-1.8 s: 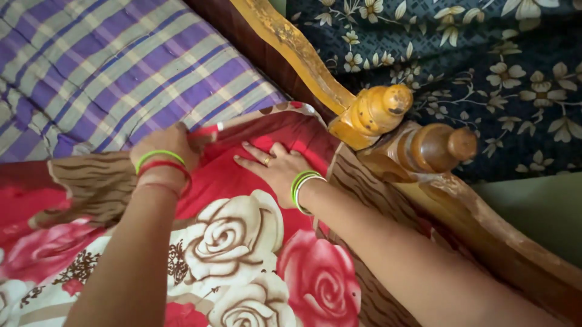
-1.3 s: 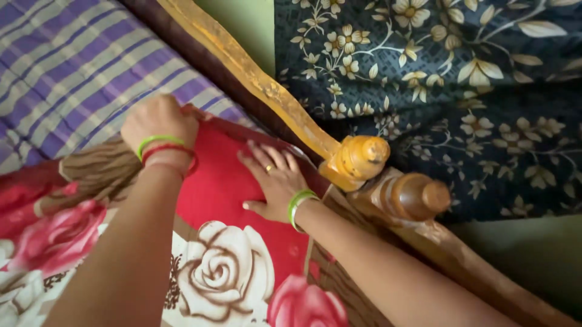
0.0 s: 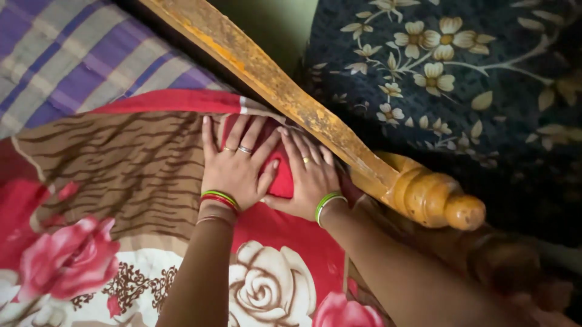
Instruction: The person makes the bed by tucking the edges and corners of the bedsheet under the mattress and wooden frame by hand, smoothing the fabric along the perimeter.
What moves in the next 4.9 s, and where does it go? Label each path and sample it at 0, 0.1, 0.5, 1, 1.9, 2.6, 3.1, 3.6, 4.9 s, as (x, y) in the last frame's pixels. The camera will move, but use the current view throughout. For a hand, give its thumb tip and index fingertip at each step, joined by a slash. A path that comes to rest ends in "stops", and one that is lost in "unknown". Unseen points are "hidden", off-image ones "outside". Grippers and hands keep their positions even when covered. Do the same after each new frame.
red, brown and white rose-print bedsheet: (173, 223) (175, 222) (185, 215) (177, 212) (140, 240) (139, 262) (148, 226) (152, 196) (192, 199)
left hand: (276, 162)/(274, 130) (274, 159)/(276, 129) (274, 163)/(277, 130) (273, 163)/(277, 128) (234, 149)/(228, 124) (112, 161)/(83, 112) (54, 27)/(43, 31) (155, 95)/(130, 65) (220, 92)/(215, 80)
right hand: (266, 198)/(285, 128) (266, 196)/(286, 128) (270, 189)/(287, 129) (272, 187)/(288, 128) (242, 167)/(237, 133) (220, 165)/(211, 138) (197, 170)/(202, 122) (194, 148)/(222, 73) (208, 146)/(253, 96)

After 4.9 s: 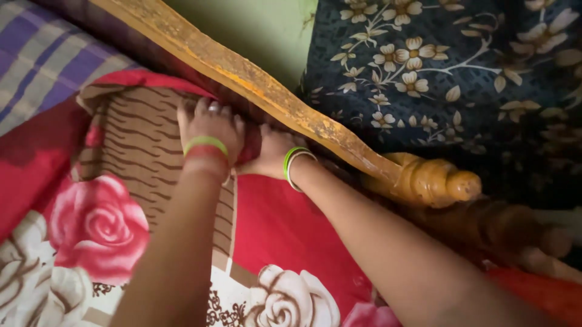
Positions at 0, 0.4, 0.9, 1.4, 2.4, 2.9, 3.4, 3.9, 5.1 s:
red, brown and white rose-print bedsheet: (223, 227) (149, 237) (59, 251) (24, 249) (32, 246) (55, 254) (31, 275) outside outside
left hand: (237, 128)/(230, 119) (176, 150)/(131, 142) (98, 154)/(76, 137) (102, 156)/(87, 144) (118, 165)/(103, 154) (41, 150)/(33, 144) (29, 178)/(6, 155) outside outside
right hand: (234, 175)/(265, 127) (230, 178)/(223, 143) (100, 158)/(80, 130) (99, 155)/(85, 131) (106, 157)/(97, 135) (72, 144)/(77, 132) (35, 126)/(48, 109) outside/(4, 65) (10, 13)/(6, 7)

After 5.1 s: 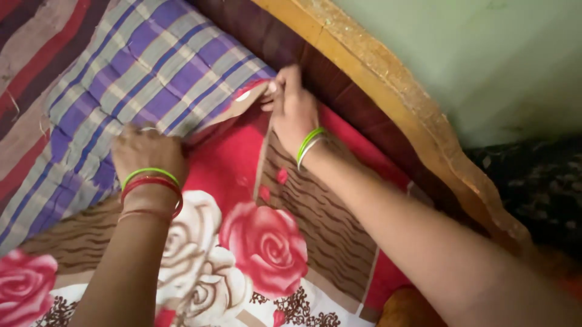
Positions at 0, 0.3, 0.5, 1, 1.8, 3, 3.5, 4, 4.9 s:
red, brown and white rose-print bedsheet: (223, 236) (224, 207) (227, 194) (209, 185) (218, 171) (212, 214) (188, 216) (192, 211) (192, 162)
left hand: (176, 147)/(172, 145) (164, 73)/(155, 75) (187, 47)/(167, 50) (266, 129)/(268, 103) (306, 119)/(301, 108) (205, 148)/(192, 123) (117, 129)/(96, 115) (156, 119)/(143, 119) (149, 21)/outside
right hand: (276, 83)/(276, 80) (278, 111)/(280, 101) (281, 101)/(283, 91) (281, 124)/(277, 103) (296, 161)/(329, 115) (222, 164)/(208, 138) (204, 153)/(175, 110) (201, 160)/(176, 105) (210, 132)/(240, 70)

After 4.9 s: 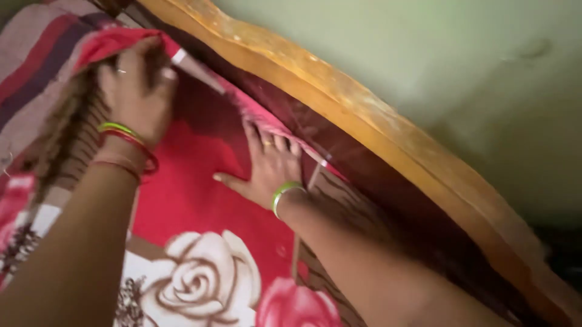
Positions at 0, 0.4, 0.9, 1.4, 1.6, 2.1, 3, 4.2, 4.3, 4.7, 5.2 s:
red, brown and white rose-print bedsheet: (195, 213) outside outside outside outside outside outside outside outside outside outside
left hand: (162, 65)/(144, 41) (453, 275)/(451, 261) outside outside outside outside outside outside outside outside outside
right hand: (217, 181)/(253, 116) (417, 294)/(430, 254) outside outside outside outside outside outside outside outside outside

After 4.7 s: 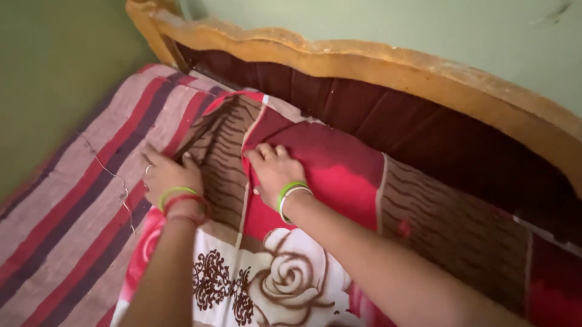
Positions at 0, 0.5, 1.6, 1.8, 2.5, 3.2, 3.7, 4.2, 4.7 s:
red, brown and white rose-print bedsheet: (300, 236) (291, 241) (296, 229) (292, 225) (264, 177) (258, 184) (234, 190) (220, 193) (198, 156)
left hand: (186, 154)/(150, 142) (194, 149)/(181, 154) (206, 149)/(206, 156) (192, 134)/(196, 143) (207, 78)/(163, 48) (252, 95)/(244, 102) (215, 137)/(194, 123) (185, 130)/(172, 112) (176, 121)/(158, 102)
right hand: (258, 190)/(249, 152) (257, 190)/(249, 151) (254, 193)/(248, 152) (255, 192)/(250, 150) (245, 151)/(268, 95) (246, 148)/(265, 98) (239, 141)/(248, 98) (198, 136)/(185, 119) (178, 118)/(167, 100)

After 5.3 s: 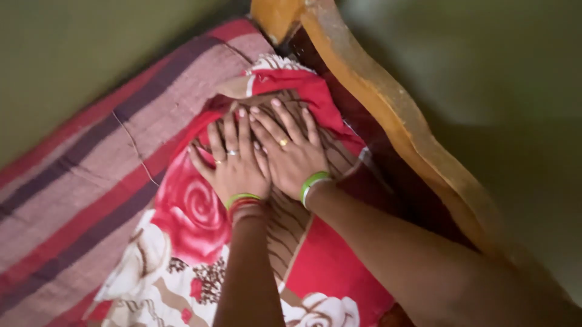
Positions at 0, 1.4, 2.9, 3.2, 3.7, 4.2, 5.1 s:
red, brown and white rose-print bedsheet: (268, 213) (277, 234) outside (231, 306) (226, 279) (196, 237) (241, 197)
left hand: (256, 146)/(241, 112) (256, 146)/(239, 114) (133, 305)/(116, 309) (124, 252)/(103, 246) (62, 266)/(65, 261) (11, 167)/outside (226, 133)/(206, 124)
right hand: (262, 151)/(255, 118) (266, 155)/(255, 123) (182, 274)/(190, 262) (200, 251)/(176, 220) (207, 209)/(198, 190) (176, 86)/(162, 64) (266, 68)/(258, 44)

